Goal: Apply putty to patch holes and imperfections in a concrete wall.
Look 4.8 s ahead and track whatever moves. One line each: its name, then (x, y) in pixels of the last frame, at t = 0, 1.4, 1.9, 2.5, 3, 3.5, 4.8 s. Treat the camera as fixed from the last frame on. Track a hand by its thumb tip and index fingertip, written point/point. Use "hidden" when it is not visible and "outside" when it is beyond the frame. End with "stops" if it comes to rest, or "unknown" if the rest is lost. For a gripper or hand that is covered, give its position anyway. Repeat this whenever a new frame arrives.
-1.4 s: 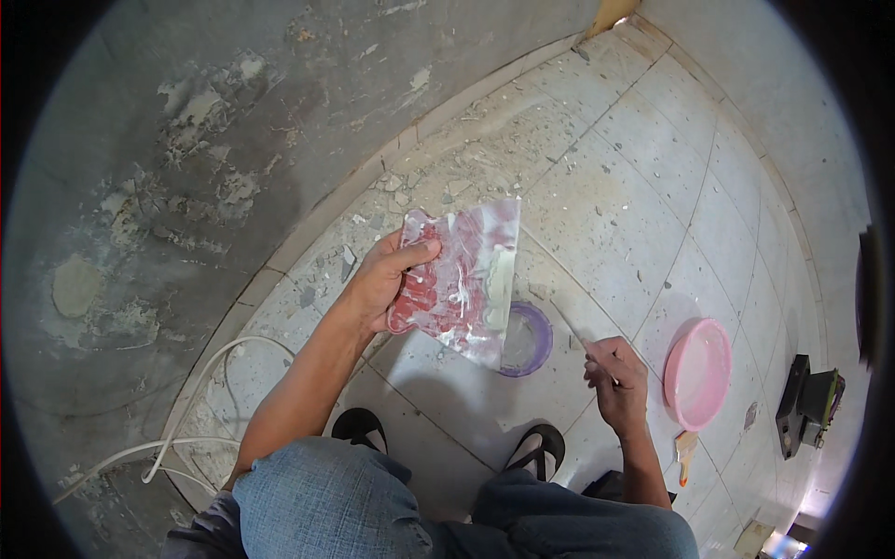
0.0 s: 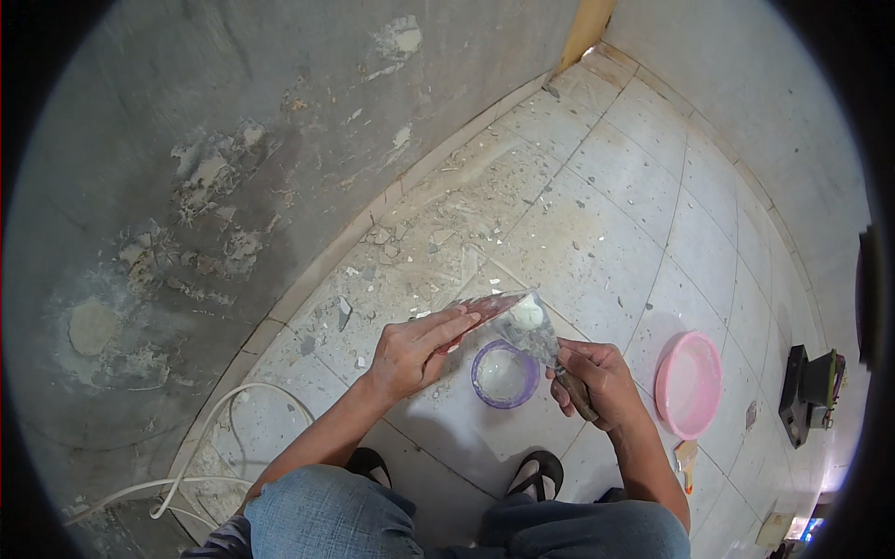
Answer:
wide red plastic scraper smeared with putty: (484, 307) (384, 281) (375, 285) (345, 295) (314, 271) (329, 286) (339, 311)
metal putty knife with wooden handle: (551, 359) (456, 266) (436, 262) (419, 280) (418, 317) (407, 310) (308, 238)
left hand: (446, 340)/(472, 315) (359, 271)/(366, 265) (348, 272)/(357, 269) (325, 278)/(332, 275) (294, 267)/(300, 258) (310, 283)/(314, 275) (315, 304)/(322, 300)
right hand: (561, 350)/(543, 357) (467, 261)/(449, 264) (446, 263)/(432, 265) (462, 291)/(414, 277) (433, 305)/(418, 319) (420, 307)/(400, 309) (305, 224)/(305, 231)

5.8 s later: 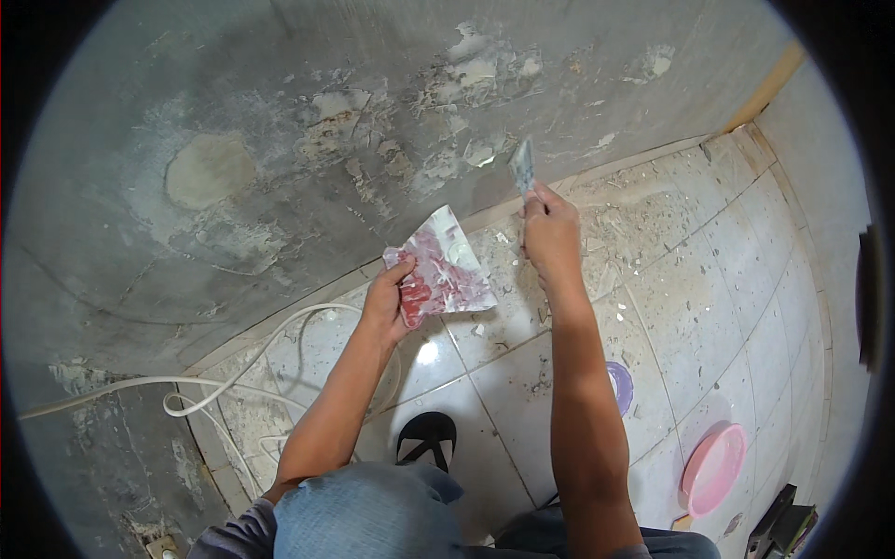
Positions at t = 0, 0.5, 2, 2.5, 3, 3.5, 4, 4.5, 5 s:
wide red plastic scraper smeared with putty: (439, 271) (421, 312) (454, 285) (451, 291) (449, 302) (454, 281) (470, 290) (440, 278) (406, 297)
metal putty knife with wooden handle: (529, 184) (438, 212) (582, 189) (504, 184) (467, 234) (534, 197) (443, 174) (521, 170) (432, 208)
left hand: (411, 259)/(420, 258) (417, 291)/(424, 288) (430, 272)/(438, 273) (430, 279)/(439, 279) (440, 280)/(450, 279) (432, 268)/(441, 268) (424, 261)/(437, 256) (416, 267)/(427, 266) (416, 261)/(433, 257)
right hand: (531, 196)/(531, 180) (448, 227)/(448, 210) (584, 182)/(572, 182) (507, 196)/(506, 179) (476, 226)/(460, 210) (536, 193)/(529, 184) (439, 200)/(468, 171) (519, 189)/(525, 171) (428, 235)/(441, 209)

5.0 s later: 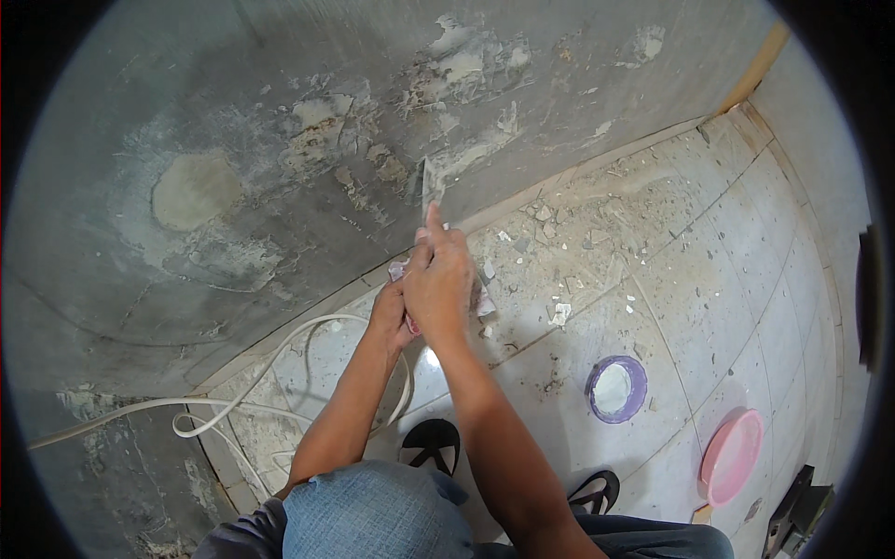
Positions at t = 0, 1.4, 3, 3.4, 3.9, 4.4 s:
wide red plastic scraper smeared with putty: (407, 302) (422, 291) (423, 258) (376, 331) (419, 264) (431, 279)
metal putty knife with wooden handle: (425, 210) (422, 207) (366, 288) (357, 251) (362, 289) (341, 244)
left hand: (414, 264)/(432, 259) (402, 272)/(406, 269) (391, 289)/(403, 275) (378, 283)/(389, 274) (381, 294)/(392, 288) (378, 284)/(392, 279)
right hand: (423, 238)/(435, 209) (430, 189)/(425, 193) (375, 279)/(354, 275) (367, 237)/(360, 239) (368, 275)/(350, 285) (341, 247)/(330, 248)

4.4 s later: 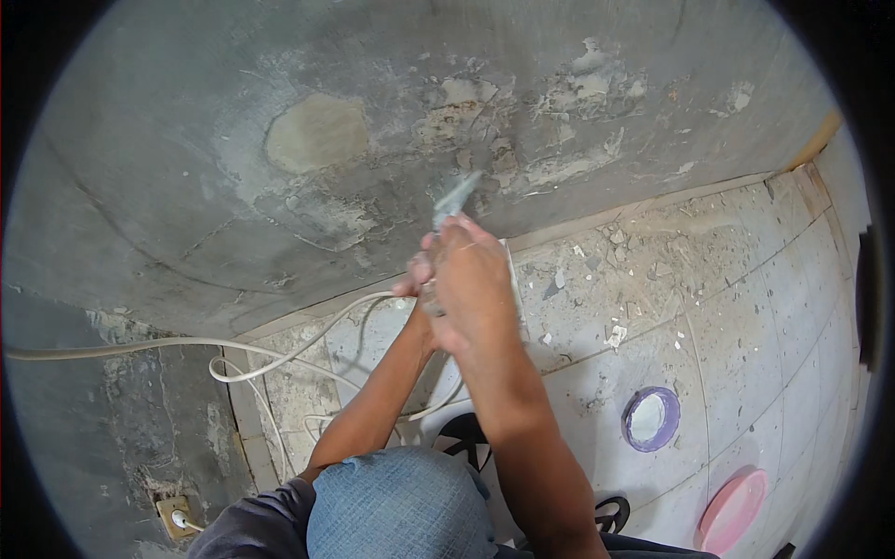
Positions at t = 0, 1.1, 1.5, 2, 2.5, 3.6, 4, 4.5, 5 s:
wide red plastic scraper smeared with putty: (508, 277) (508, 286) (494, 299) (497, 278) (489, 303) (514, 296) (516, 287) (483, 293) (460, 304)
metal putty knife with wooden handle: (446, 224) (456, 259) (425, 280) (470, 279) (550, 229) (568, 286) (587, 304) (556, 204) (552, 170)
left hand: (456, 271)/(469, 269) (463, 290)/(477, 277) (455, 298)/(464, 292) (473, 289)/(477, 289) (472, 286)/(476, 286) (494, 272)/(501, 268) (499, 269)/(503, 262) (478, 276)/(484, 270) (472, 275)/(478, 267)
right hand: (447, 226)/(434, 225) (466, 259)/(456, 255) (431, 272)/(416, 270) (488, 278)/(471, 269) (551, 234)/(546, 219) (583, 278)/(560, 273) (600, 294)/(580, 290) (550, 211)/(549, 198) (525, 190)/(556, 173)

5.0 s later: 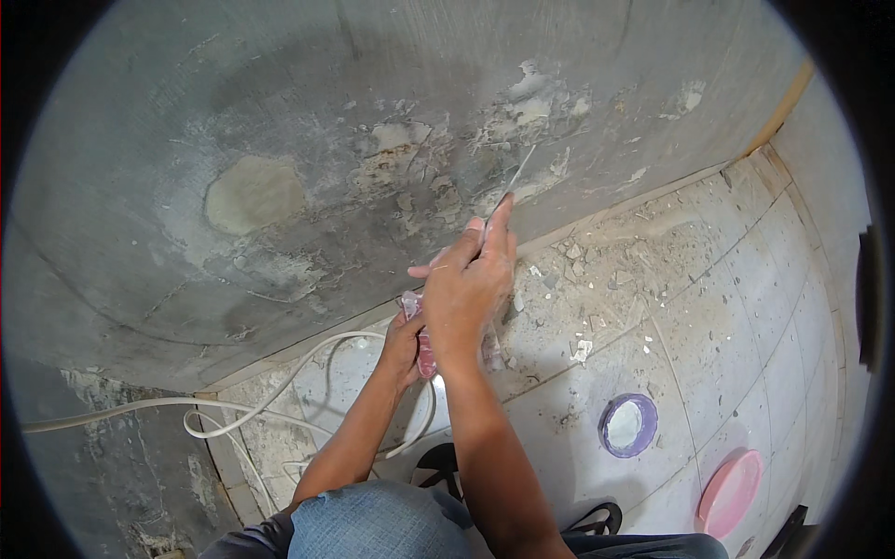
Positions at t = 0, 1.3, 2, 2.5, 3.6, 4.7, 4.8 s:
wide red plastic scraper smeared with putty: (424, 338) (444, 347) (465, 306) (483, 308) (462, 343) (504, 311) (509, 312)
metal putty knife with wooden handle: (503, 200) (490, 180) (424, 265) (571, 297) (506, 217) (593, 308) (594, 313)
left hand: (433, 308)/(438, 299) (452, 309)/(461, 297) (429, 301)/(439, 290) (458, 294)/(464, 287) (463, 304)/(468, 297) (486, 289)/(491, 284) (489, 288)/(495, 282)
right hand: (476, 224)/(508, 201) (467, 228)/(491, 180) (440, 299)/(445, 259) (585, 299)/(571, 286) (500, 234)/(493, 221) (606, 329)/(591, 296) (608, 330)/(591, 294)

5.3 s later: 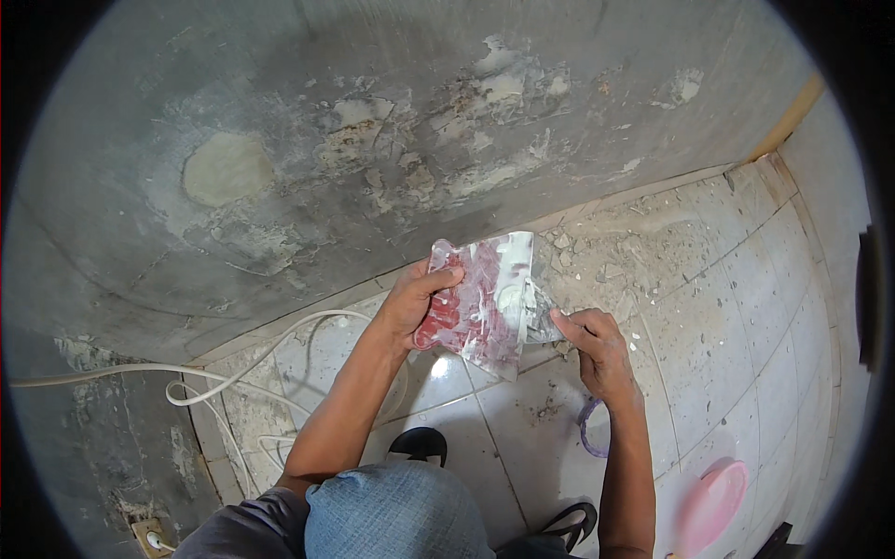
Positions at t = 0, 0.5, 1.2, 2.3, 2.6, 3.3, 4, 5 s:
wide red plastic scraper smeared with putty: (477, 300) (470, 265) (513, 314) (491, 310) (475, 308) (468, 311) (473, 316) hidden
metal putty knife with wooden handle: (554, 324) (577, 348) (571, 337) (637, 212) (633, 182) (644, 180) (576, 202) (597, 179)
left hand: (460, 272)/(467, 269) (452, 250)/(454, 243) (506, 307)/(505, 296) (469, 294)/(470, 291) (451, 296)/(453, 289) (450, 297)/(451, 291) (456, 299)/(459, 294) unknown
right hand: (584, 341)/(556, 317) (597, 338)/(574, 342) (587, 332)/(564, 326) (644, 211)/(633, 205) (622, 184)/(624, 179) (642, 193)/(640, 184) (583, 218)/(577, 207) (596, 179)/(591, 175)

